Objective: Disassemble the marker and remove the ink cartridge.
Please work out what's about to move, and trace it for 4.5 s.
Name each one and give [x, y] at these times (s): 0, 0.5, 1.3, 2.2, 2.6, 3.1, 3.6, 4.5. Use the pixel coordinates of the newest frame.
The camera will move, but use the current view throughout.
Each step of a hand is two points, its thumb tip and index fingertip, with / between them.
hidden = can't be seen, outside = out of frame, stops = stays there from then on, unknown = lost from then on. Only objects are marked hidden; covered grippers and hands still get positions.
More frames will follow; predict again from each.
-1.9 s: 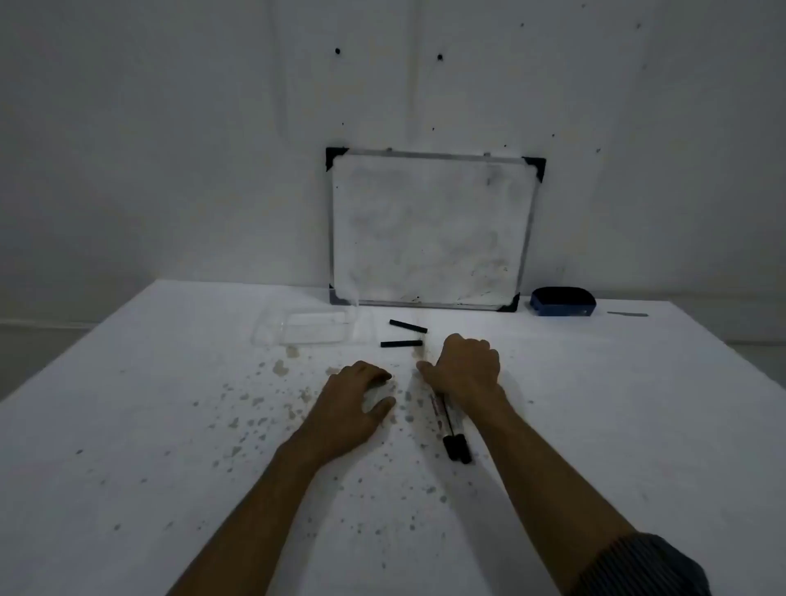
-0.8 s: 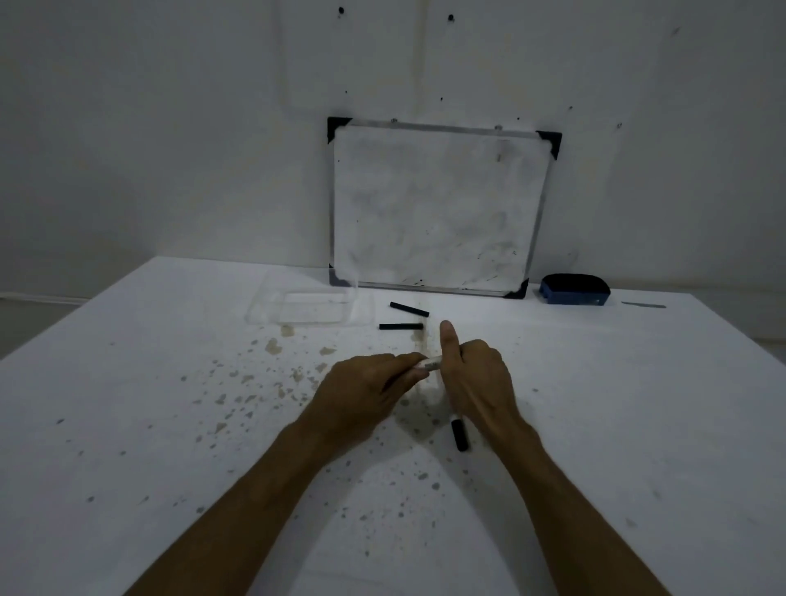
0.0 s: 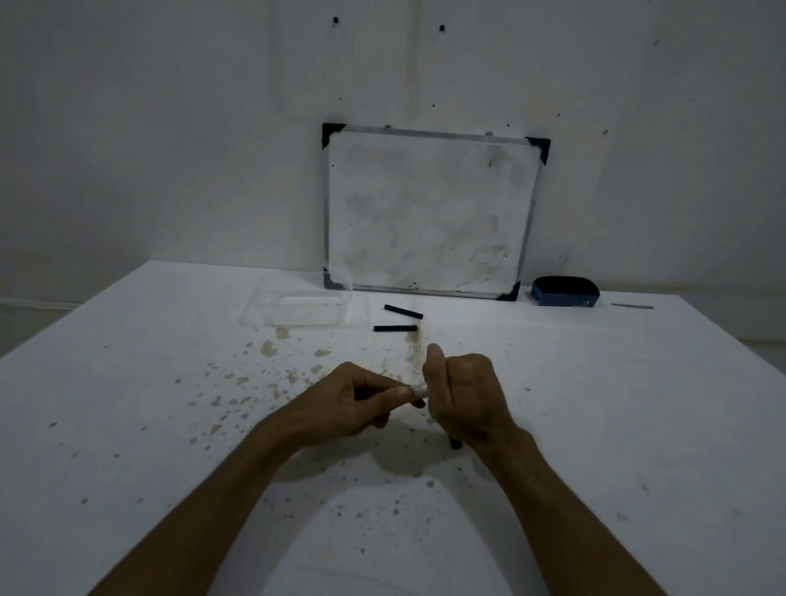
white marker with red label: [400, 392] [409, 375] [340, 356] [447, 317] [398, 343] [423, 336] [459, 329] [423, 376]
small white marker end plug: hidden hidden [393, 390] [365, 401] stops
black ink cartridge: hidden hidden hidden [376, 330] [334, 385] [358, 367] [362, 340] [342, 358]
left hand: [406, 380]/[421, 384] [419, 380]/[426, 358] [335, 327]/[351, 335] [340, 340]/[382, 342] [351, 339]/[395, 341] [359, 336]/[399, 351] [352, 337]/[368, 335] [339, 356]/[343, 354]
right hand: [426, 346]/[425, 392] [444, 343]/[443, 374] [394, 381]/[397, 374] [460, 306]/[439, 319] [386, 345]/[382, 344] [419, 325]/[412, 333] [463, 312]/[439, 326] [414, 362]/[428, 376]

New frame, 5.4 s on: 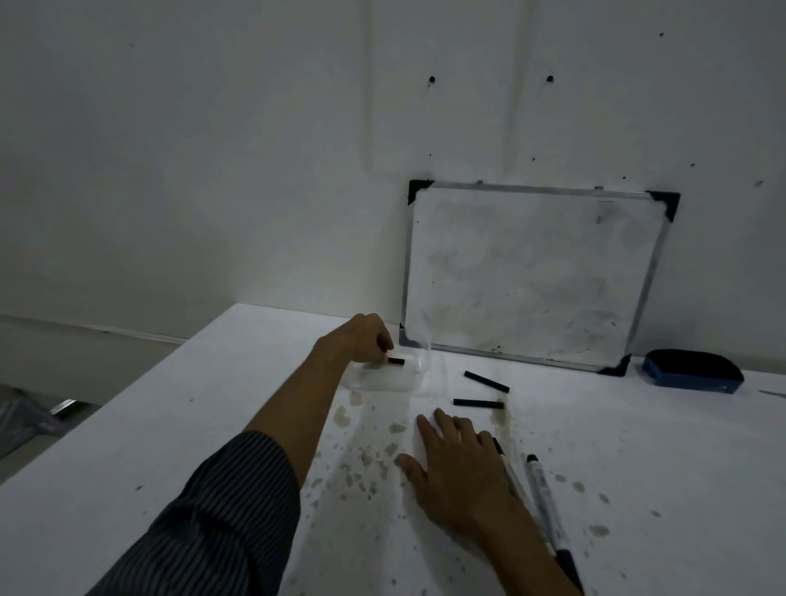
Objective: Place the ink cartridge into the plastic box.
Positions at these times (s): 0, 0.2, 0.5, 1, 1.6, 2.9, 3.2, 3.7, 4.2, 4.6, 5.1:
white marker with red label: [517, 485] [517, 485] [517, 485] [491, 467] [445, 428] [430, 436] [436, 438] [433, 457] [414, 434] [411, 446] [439, 472]
black ink cartridge: [391, 360] [390, 361] [378, 386] stops
black ink cartridge: [478, 403] [478, 403] [478, 403] [478, 403] [478, 403] [500, 407] [504, 416] [494, 440] hidden hidden hidden
left hand: [382, 361]/[386, 348] [391, 355]/[394, 337] [436, 445]/[439, 420] [440, 467]/[444, 430] [403, 426]/[409, 420] [429, 430]/[443, 429] [441, 443]/[445, 419] [447, 465]/[449, 440] [413, 429]/[430, 422] [417, 425]/[427, 416] [448, 460]/[457, 438]
right hand: [401, 451]/[422, 409] [409, 436]/[422, 420] [489, 423]/[483, 418] [494, 463]/[507, 466] [504, 443]/[497, 435] [513, 423]/[507, 417] [527, 428]/[518, 417] [523, 428]/[517, 415] [460, 466]/[464, 426] [460, 485]/[460, 470] [511, 435]/[498, 427]

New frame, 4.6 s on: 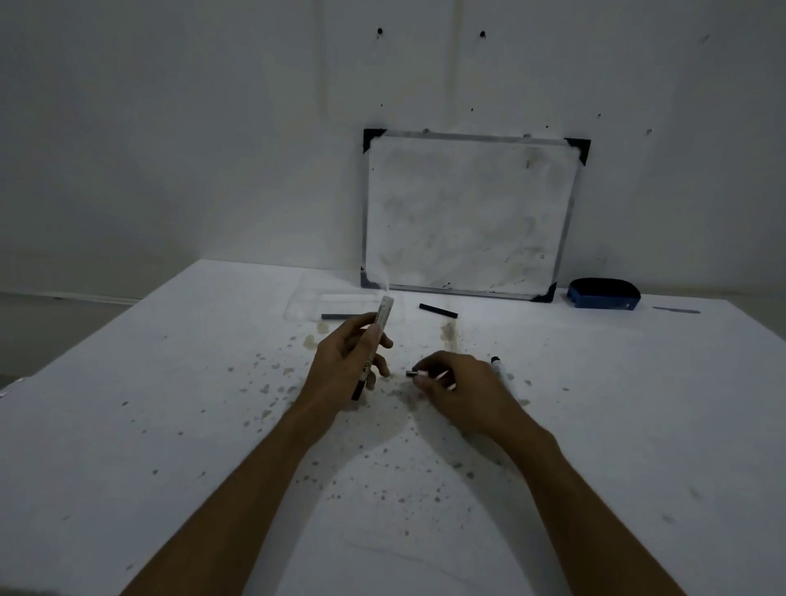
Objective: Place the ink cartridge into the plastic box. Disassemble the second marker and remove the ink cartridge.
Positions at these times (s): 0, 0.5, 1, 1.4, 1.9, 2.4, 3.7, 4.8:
white marker with red label: [372, 345] [395, 359] [402, 358] [394, 366] [406, 347] [443, 323] [553, 331] [553, 331]
white marker with black label: [505, 379] hidden hidden hidden hidden hidden [494, 370] [473, 346]
small white marker end plug: [418, 374] [447, 335] [435, 335] [428, 348] [429, 319] hidden hidden hidden
small black marker end plug: [495, 359] hidden hidden hidden hidden hidden [474, 349] hidden
left hand: [376, 327]/[385, 322] [402, 350]/[410, 334] [403, 354]/[413, 339] [397, 358]/[410, 351] [403, 341]/[419, 346] [434, 298]/[445, 309] [454, 343]/[454, 336] [422, 337]/[419, 378]
right hand: [414, 375]/[415, 368] [453, 328]/[442, 325] [441, 335]/[435, 324] [436, 346]/[428, 340] [428, 332]/[431, 312] [450, 332]/[450, 335] [475, 359]/[487, 365] [454, 334]/[443, 358]

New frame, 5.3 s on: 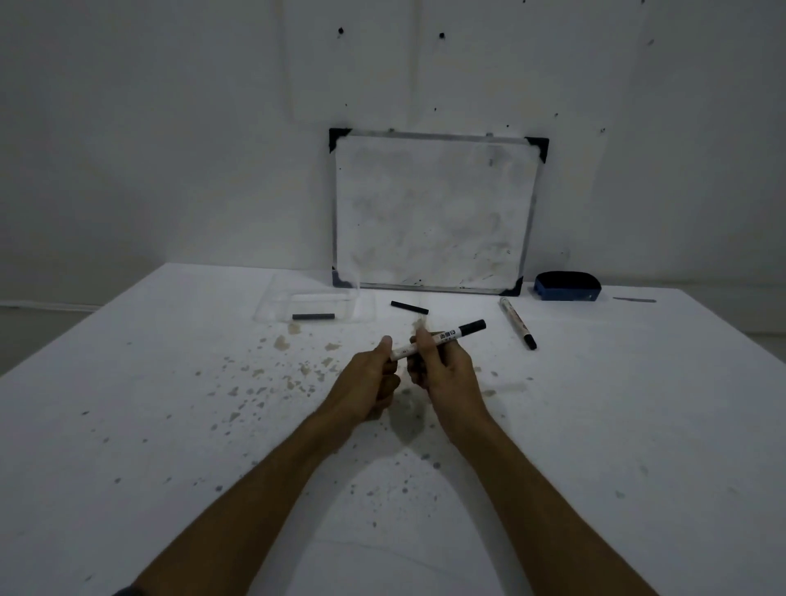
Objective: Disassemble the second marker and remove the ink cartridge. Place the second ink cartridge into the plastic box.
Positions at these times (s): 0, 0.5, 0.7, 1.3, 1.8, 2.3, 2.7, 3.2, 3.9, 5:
white marker with black label: [432, 342] [435, 348] [482, 343] [463, 345] [447, 332] [406, 355] [466, 334] [438, 346] [418, 365] [418, 365]
small black marker end plug: hidden hidden [359, 342] [361, 355] hidden hidden hidden hidden hidden [378, 364]
black ink cartridge: hidden hidden hidden hidden hidden hidden [400, 361] [387, 343] [379, 366] [316, 302]
left hand: [387, 335]/[385, 373] [400, 349]/[400, 379] [349, 328]/[356, 358] [361, 350]/[354, 340] [374, 342]/[416, 352] [371, 340]/[415, 351] [401, 349]/[420, 359] [375, 344]/[383, 339] [385, 345]/[384, 372] [297, 342]/[248, 326]
right hand: [420, 328]/[406, 349] [422, 336]/[408, 357] [466, 330]/[447, 340] [450, 332]/[435, 345] [411, 338]/[410, 340] [373, 366]/[381, 379] [443, 323]/[433, 338] [432, 352]/[433, 357] [392, 368]/[395, 362] [323, 295]/[331, 288]

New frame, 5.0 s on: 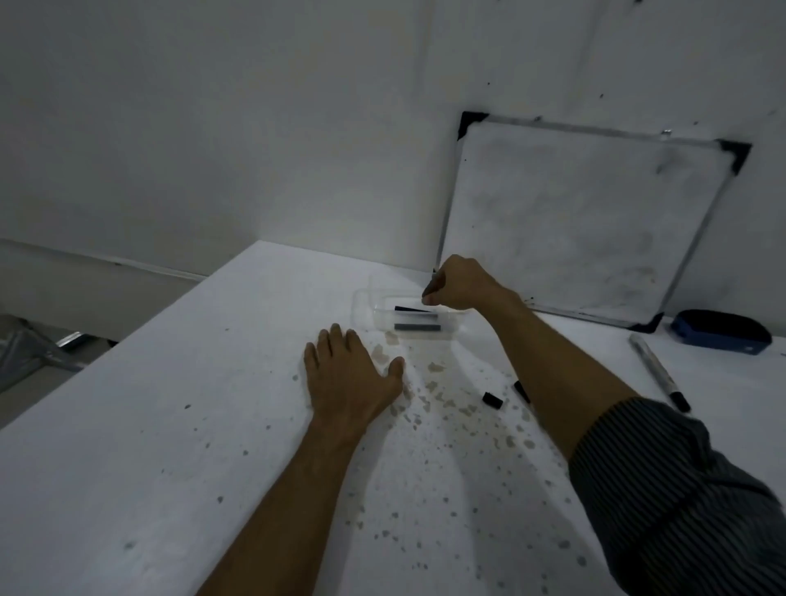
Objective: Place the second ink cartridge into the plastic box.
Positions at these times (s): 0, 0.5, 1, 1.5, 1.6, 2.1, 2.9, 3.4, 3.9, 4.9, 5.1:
white marker with black label: [523, 393] [523, 393] [540, 405] [431, 339] [429, 341] [461, 345] [482, 364] [484, 373] [470, 353] [484, 375] [485, 377]
small black marker end plug: [493, 401] [493, 401] [493, 401] [493, 401] [493, 401] [493, 401] [493, 401] [493, 401] [493, 401] [550, 373] [548, 379]
black ink cartridge: [527, 334] [527, 334] [527, 334] [527, 334] [527, 334] [520, 330] [555, 357] [554, 367] hidden hidden hidden
left hand: [397, 357]/[344, 328] [471, 387]/[461, 375] [519, 425]/[526, 377] [436, 357]/[438, 347] [438, 355]/[441, 337] [477, 340]/[480, 338] [506, 371]/[508, 349] [512, 388]/[513, 364] [489, 355]/[494, 343] [505, 382]/[513, 367] [509, 387]/[513, 371]
right hand: [425, 304]/[432, 296] [534, 386]/[544, 374] [559, 413]/[554, 405] [546, 410]/[544, 392] [541, 404]/[544, 384] [534, 333]/[543, 326] [587, 363]/[574, 353] [580, 367]/[578, 352] [523, 387]/[524, 359] [572, 370]/[555, 363] [564, 375]/[552, 366]

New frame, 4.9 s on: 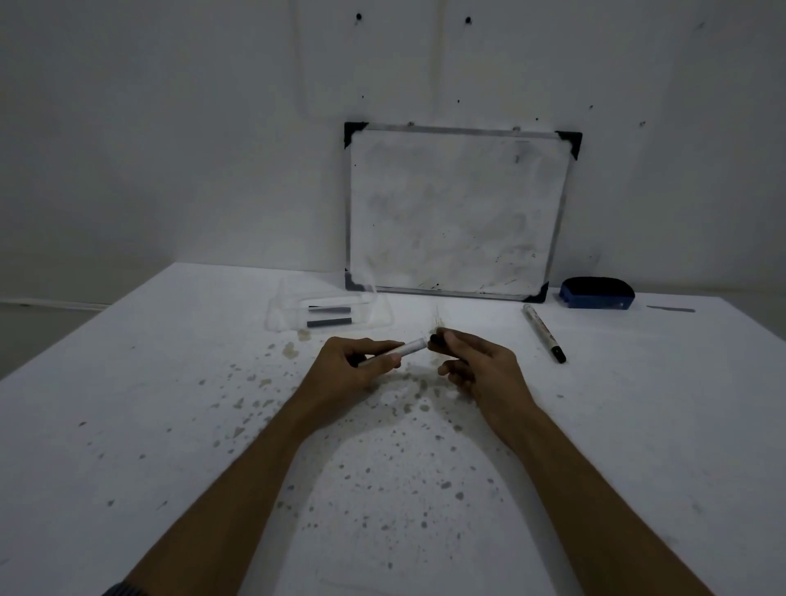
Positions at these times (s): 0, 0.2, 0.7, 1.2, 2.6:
white marker with black label: [388, 355] [390, 357] [398, 355] [409, 354] [551, 329]
small black marker end plug: [437, 342] [435, 347] [431, 339] [425, 308] [537, 305]
left hand: [395, 353]/[401, 339] [398, 357]/[404, 344] [396, 346]/[402, 370] [417, 334]/[428, 339] [516, 357]/[505, 337]
right hand: [449, 334]/[439, 331] [444, 339]/[436, 334] [440, 339]/[434, 327] [457, 328]/[459, 313] [556, 328]/[567, 335]

